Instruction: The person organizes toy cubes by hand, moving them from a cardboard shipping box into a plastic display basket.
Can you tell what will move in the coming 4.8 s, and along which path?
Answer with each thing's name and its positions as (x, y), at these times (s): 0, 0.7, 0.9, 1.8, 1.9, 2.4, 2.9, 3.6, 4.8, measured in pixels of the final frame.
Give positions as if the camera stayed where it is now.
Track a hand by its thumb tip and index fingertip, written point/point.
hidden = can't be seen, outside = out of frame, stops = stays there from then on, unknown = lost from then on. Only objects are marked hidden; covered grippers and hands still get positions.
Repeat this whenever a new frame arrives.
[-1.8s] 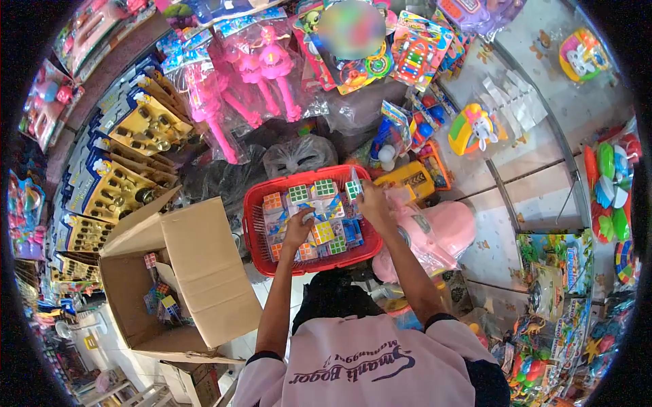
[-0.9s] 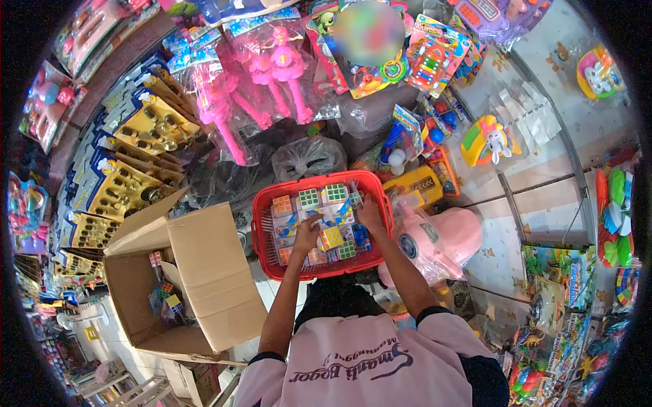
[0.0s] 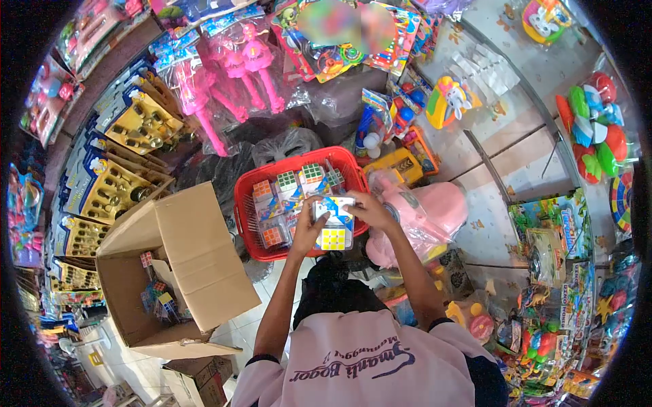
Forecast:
bagged puzzle cube with yellow face: (333, 224) (348, 201) (343, 200) (339, 205) (338, 206) (333, 208) (335, 202) (351, 200) (349, 212)
left hand: (328, 215)/(323, 201) (329, 223)/(322, 196) (330, 229)/(323, 200) (330, 229)/(323, 202) (333, 224)/(323, 197) (321, 211)/(320, 203) (310, 196)/(313, 191) (328, 220)/(319, 197) unknown
right hand: (344, 209)/(344, 204) (358, 203)/(361, 197) (350, 207)/(353, 194) (343, 216)/(344, 199) (342, 218)/(344, 199) (337, 226)/(335, 202) (341, 212)/(341, 188) (351, 198)/(356, 181) (346, 215)/(338, 192)

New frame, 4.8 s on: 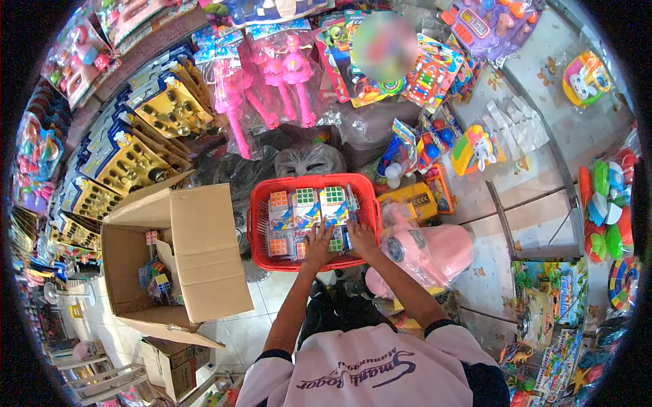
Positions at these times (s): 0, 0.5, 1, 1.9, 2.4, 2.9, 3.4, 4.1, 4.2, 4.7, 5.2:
Magic Cube blister pack: hidden hidden hidden hidden hidden (119, 304) (143, 290) (135, 286) (126, 286) (96, 292) (102, 311)
right hand: (353, 241)/(350, 217) (346, 263)/(348, 251) (339, 311)/(341, 308) (257, 336)/(263, 335) (205, 367)/(213, 364) (142, 290)/(148, 280) (154, 283)/(146, 277) (128, 275)/(127, 273) (121, 274)/(122, 271) (96, 281)/(99, 276) (109, 286)/(116, 290)

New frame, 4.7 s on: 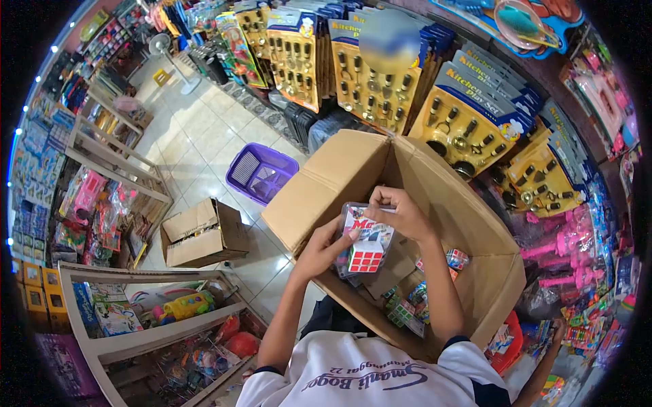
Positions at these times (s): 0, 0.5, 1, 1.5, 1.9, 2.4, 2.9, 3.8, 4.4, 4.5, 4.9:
Magic Cube blister pack: (366, 242) (309, 242) (273, 228) (272, 230) (285, 232) (290, 239) (293, 235) (256, 224) (214, 225) (203, 229) (197, 237)
Magic Cube blister pack: hidden (362, 260) (362, 260) (358, 261) (360, 264) (363, 264) (369, 264) (339, 202) (288, 200) (272, 205) (251, 210)
left hand: (358, 233)/(360, 224) (288, 229)/(296, 224) (261, 220)/(269, 212) (255, 226)/(263, 220) (265, 225)/(273, 220) (269, 232)/(277, 227) (271, 229)/(277, 220) (236, 225)/(219, 206) (205, 226)/(218, 220) (195, 228)/(209, 221) (200, 228)/(202, 224)
right hand: (366, 214)/(376, 213) (347, 216)/(343, 226) (339, 230)/(345, 231) (349, 228)/(353, 223) (360, 247)/(376, 224) (365, 262)/(372, 249) (378, 259)/(378, 244) (354, 215)/(338, 182) (269, 218)/(269, 186) (247, 226)/(250, 190) (218, 229)/(226, 200)

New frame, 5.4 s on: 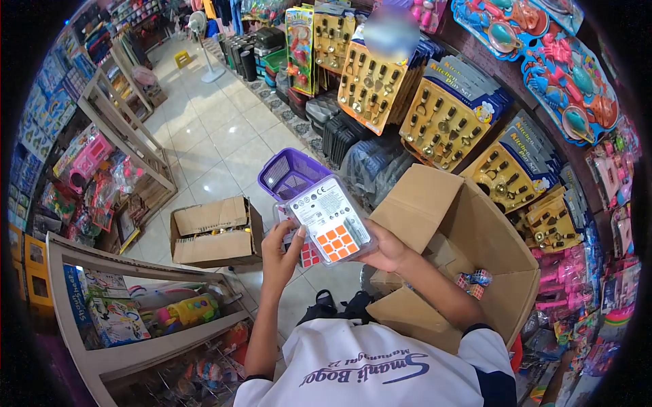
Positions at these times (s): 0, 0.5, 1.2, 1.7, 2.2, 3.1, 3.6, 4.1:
Magic Cube blister pack: (303, 242) (301, 245) (307, 246) (301, 239) (326, 237) (471, 323) (487, 357) (483, 355)
Magic Cube blister pack: (330, 221) (329, 226) (327, 230) (325, 243) (357, 264) (471, 348) (483, 375) (477, 377)
left hand: (302, 232)/(297, 226) (302, 238)/(297, 233) (299, 240)/(301, 238) (303, 237)/(298, 234) (325, 245)/(322, 243) (465, 322)/(476, 316) (479, 370)/(492, 353) (476, 365)/(483, 351)
right hand: (361, 216)/(335, 220) (344, 215)/(322, 223) (331, 236)/(336, 221) (331, 254)/(335, 233) (370, 251)/(371, 250) (490, 336)/(480, 325) (499, 371)/(492, 362) (495, 376)/(487, 366)

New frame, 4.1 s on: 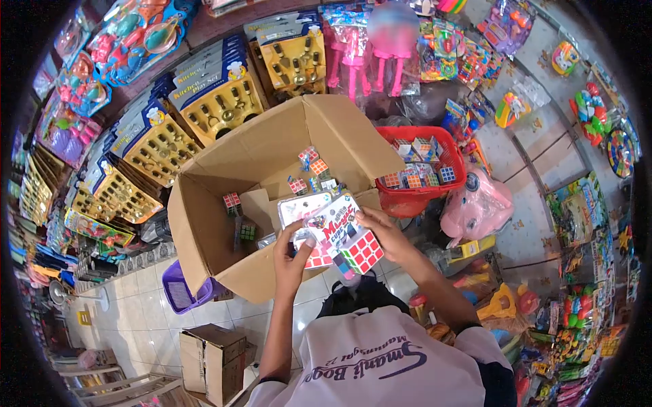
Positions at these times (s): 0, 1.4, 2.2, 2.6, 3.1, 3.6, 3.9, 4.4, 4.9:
Magic Cube blister pack: (305, 228) (426, 154) (400, 151) (400, 151) (398, 149) (392, 152) stops
Magic Cube blister pack: (345, 238) (453, 156) (434, 167) (430, 158) (423, 165) (423, 163) (422, 162) (412, 154) (411, 159)
left hand: (311, 241)/(304, 225) (432, 156)/(429, 154) (408, 155)/(397, 150) (406, 148)/(398, 153) (408, 158)/(396, 147) (400, 162)/(392, 149) (399, 163)/(389, 150) (400, 167)/(387, 151) (400, 167)/(392, 150)
right hand: (358, 213)/(345, 216) (466, 148)/(463, 146) (444, 154)/(438, 155) (434, 151)/(433, 151) (425, 156)/(424, 156) (426, 154)/(425, 153) (424, 155)/(425, 152) (411, 161)/(417, 141) (415, 170)/(414, 152)

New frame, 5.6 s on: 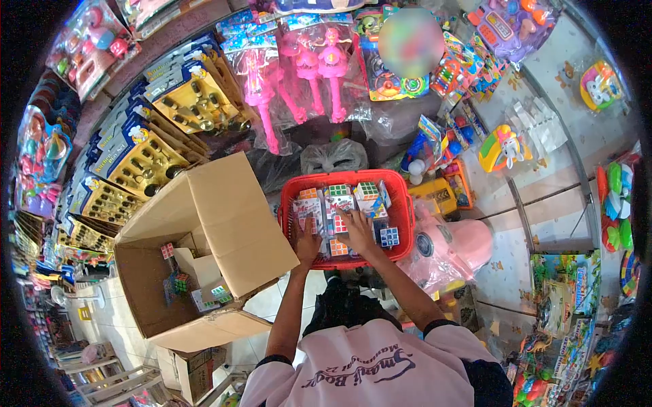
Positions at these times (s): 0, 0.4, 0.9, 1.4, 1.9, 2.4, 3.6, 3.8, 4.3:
loose cardboard piece: (206, 271) (206, 271) (206, 271) (206, 271) (206, 271) (206, 271) (214, 277) (213, 278) (198, 254)
left hand: (318, 235)/(309, 214) (329, 277)/(322, 262) (310, 329)/(308, 326) (294, 336)/(294, 332) (248, 352)/(249, 351) (178, 370)/(183, 366) (201, 292)/(202, 281) (203, 296)/(206, 285) (182, 265)/(186, 260)
right hand: (340, 237)/(341, 210) (354, 263)/(356, 249) (361, 303)/(363, 299) (349, 301)/(352, 299) (280, 333)/(285, 327) (227, 372)/(233, 366) (224, 280)/(235, 271) (220, 282)/(231, 274) (201, 254)/(207, 248)

